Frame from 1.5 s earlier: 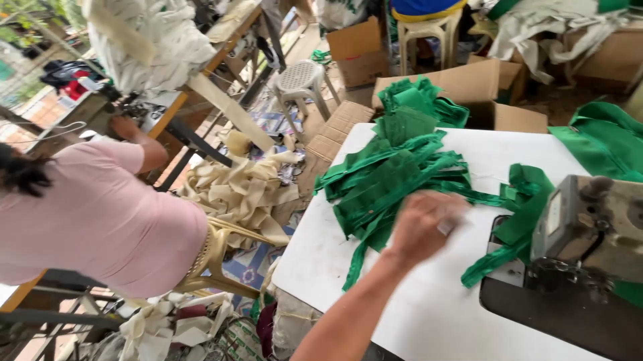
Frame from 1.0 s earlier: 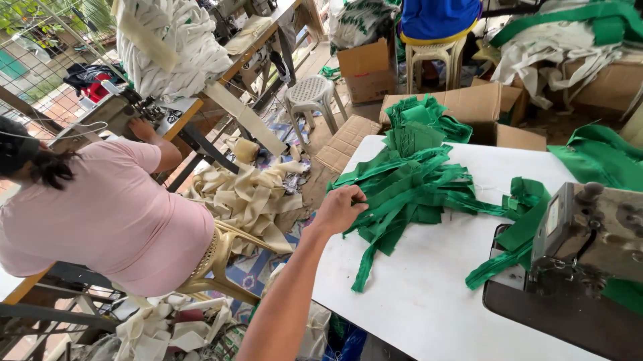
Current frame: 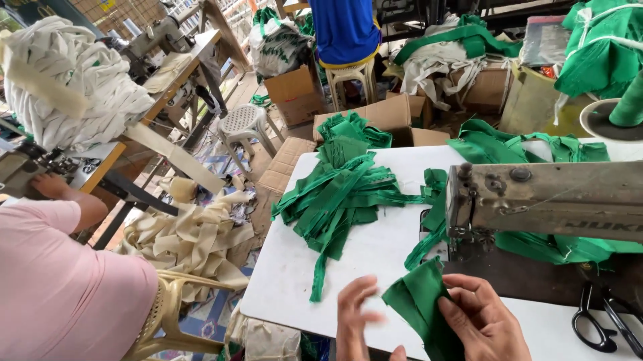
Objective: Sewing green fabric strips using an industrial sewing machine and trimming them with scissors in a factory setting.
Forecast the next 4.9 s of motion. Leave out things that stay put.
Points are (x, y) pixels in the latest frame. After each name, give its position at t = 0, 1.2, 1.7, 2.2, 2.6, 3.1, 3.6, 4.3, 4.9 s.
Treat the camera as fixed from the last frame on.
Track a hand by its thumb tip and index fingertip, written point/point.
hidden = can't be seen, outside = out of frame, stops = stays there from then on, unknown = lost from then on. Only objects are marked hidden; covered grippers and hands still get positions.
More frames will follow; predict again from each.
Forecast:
green fabric strip with zipper: (424, 306) hidden hidden (447, 335) (483, 332) (475, 346) (467, 344) (497, 321) (544, 276)

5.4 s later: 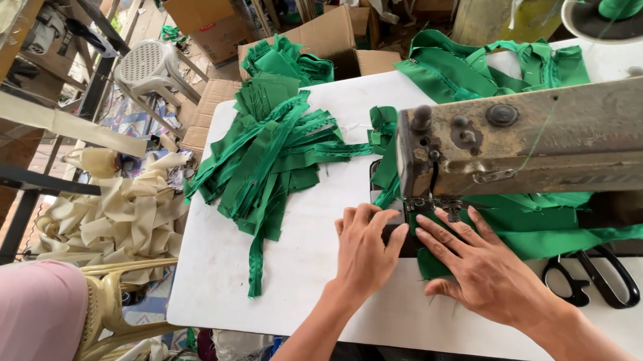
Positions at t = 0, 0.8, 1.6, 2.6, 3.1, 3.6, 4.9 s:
green fabric strip with zipper: (522, 233) (527, 234) (529, 233) (505, 232) (503, 231) (506, 229) (530, 231)
left hand: (405, 228)/(400, 219) (411, 221)/(409, 220) (401, 244)/(410, 228) (406, 241)/(415, 220) (406, 240)/(413, 221) (419, 243)/(425, 223) (413, 242)/(417, 212)
right hand: (424, 291)/(416, 227) (423, 292)/(419, 229) (419, 287)/(418, 226) (467, 317)/(470, 243) unknown

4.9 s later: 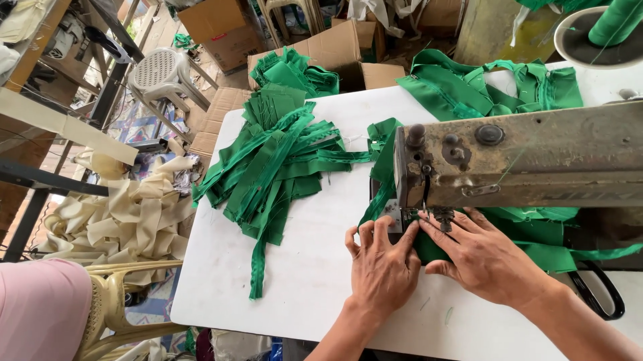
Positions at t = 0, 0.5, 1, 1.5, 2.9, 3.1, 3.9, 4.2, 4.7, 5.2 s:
green fabric strip with zipper: (522, 241) (487, 242) (491, 237) (489, 233) (426, 288) (430, 291) (424, 268) (427, 300) (417, 297) (413, 298)
left hand: (410, 249)/(415, 220) (408, 250)/(416, 223) (407, 248)/(415, 222) (407, 246)/(414, 221) (423, 288)/(434, 286) (416, 273)/(430, 265) (408, 268)/(419, 258) (416, 292)/(421, 287) (391, 267)/(409, 259) (401, 266)/(408, 250)
right hand: (427, 270)/(421, 219) (500, 298)/(504, 242) unknown

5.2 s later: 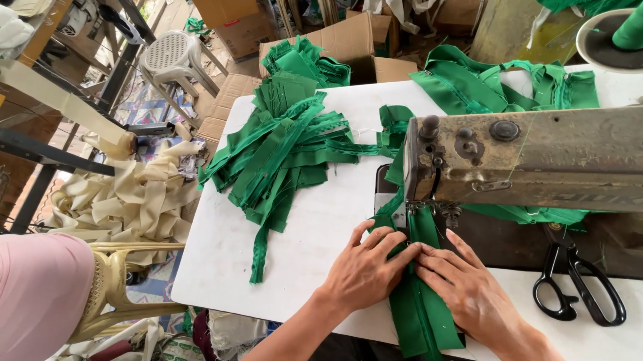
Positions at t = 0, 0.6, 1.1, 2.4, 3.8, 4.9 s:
green fabric strip with zipper: (417, 291) (417, 281) (411, 271) (411, 261) (407, 245) (401, 215)
left hand: (408, 259)/(415, 243) (398, 252)/(408, 236) (393, 232)/(405, 217) (396, 241)/(407, 228) (423, 291)/(414, 278) (406, 267)/(407, 256)
right hand: (434, 279)/(415, 265) (442, 270)/(415, 258) (439, 250)/(412, 237) (442, 296)/(414, 288) (433, 283)/(427, 275) (421, 303)/(414, 257)

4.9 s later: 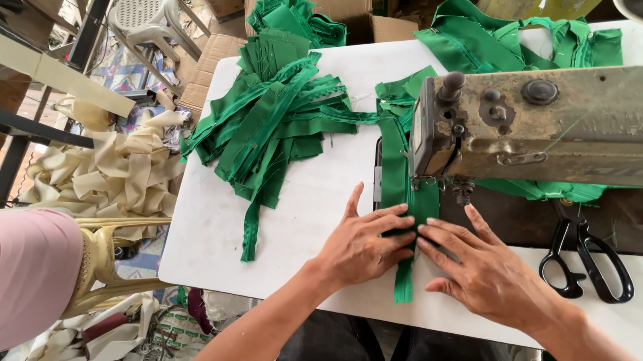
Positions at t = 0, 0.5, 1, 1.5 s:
green fabric strip with zipper: (407, 196) (399, 159) (398, 138) (402, 115)
left hand: (411, 251)/(412, 239) (404, 221)/(412, 214) (407, 208)/(411, 202) (415, 207)/(410, 186)
right hand: (426, 288)/(420, 240) (431, 251)/(418, 208) (435, 231)/(425, 191) (435, 221)/(435, 197)

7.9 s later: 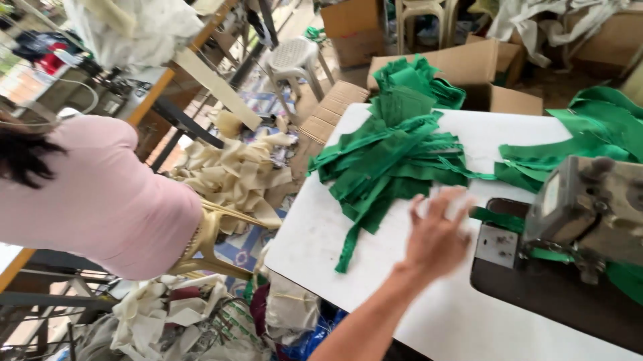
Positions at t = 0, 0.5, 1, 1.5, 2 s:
green fabric strip with zipper: (372, 165) (372, 160) (393, 260) outside outside
left hand: (461, 232)/(462, 200) (346, 186)/(340, 171) (367, 240)/(385, 246) outside (449, 335)/(446, 312)

